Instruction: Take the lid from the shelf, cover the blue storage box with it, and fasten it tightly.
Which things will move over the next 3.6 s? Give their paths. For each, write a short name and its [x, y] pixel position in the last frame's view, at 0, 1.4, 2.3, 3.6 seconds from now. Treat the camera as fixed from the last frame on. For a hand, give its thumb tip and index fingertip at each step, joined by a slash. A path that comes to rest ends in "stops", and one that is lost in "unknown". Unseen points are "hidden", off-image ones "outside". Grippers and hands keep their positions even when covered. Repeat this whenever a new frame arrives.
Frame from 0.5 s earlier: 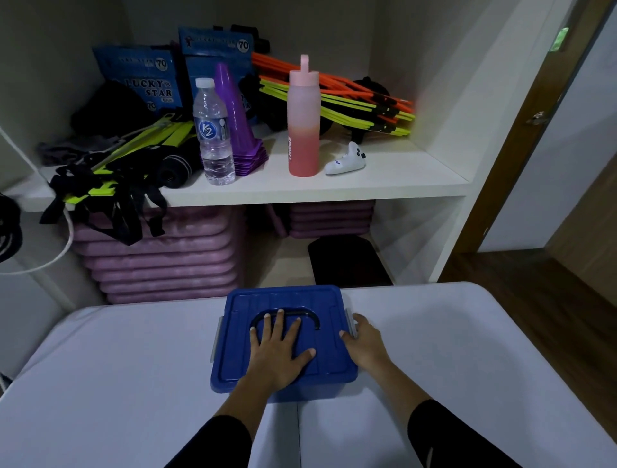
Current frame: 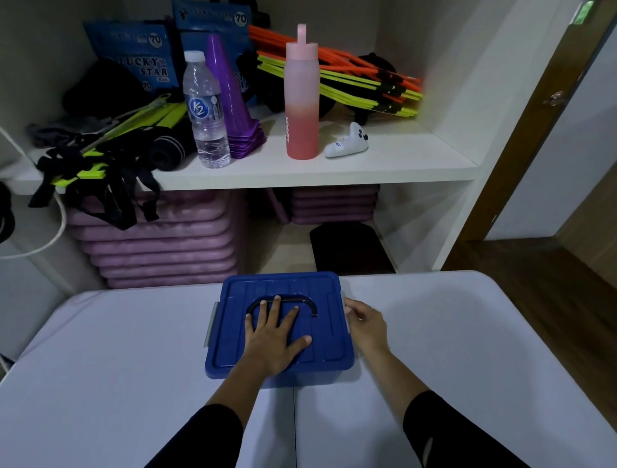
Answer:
grey box latch: [210, 324] hidden [215, 313] [218, 316]
left hand: [313, 338]/[297, 302] [235, 322]/[218, 302] [223, 316]/[218, 306] [226, 316]/[225, 296]
right hand: [348, 309]/[342, 300] [273, 320]/[278, 290] stops

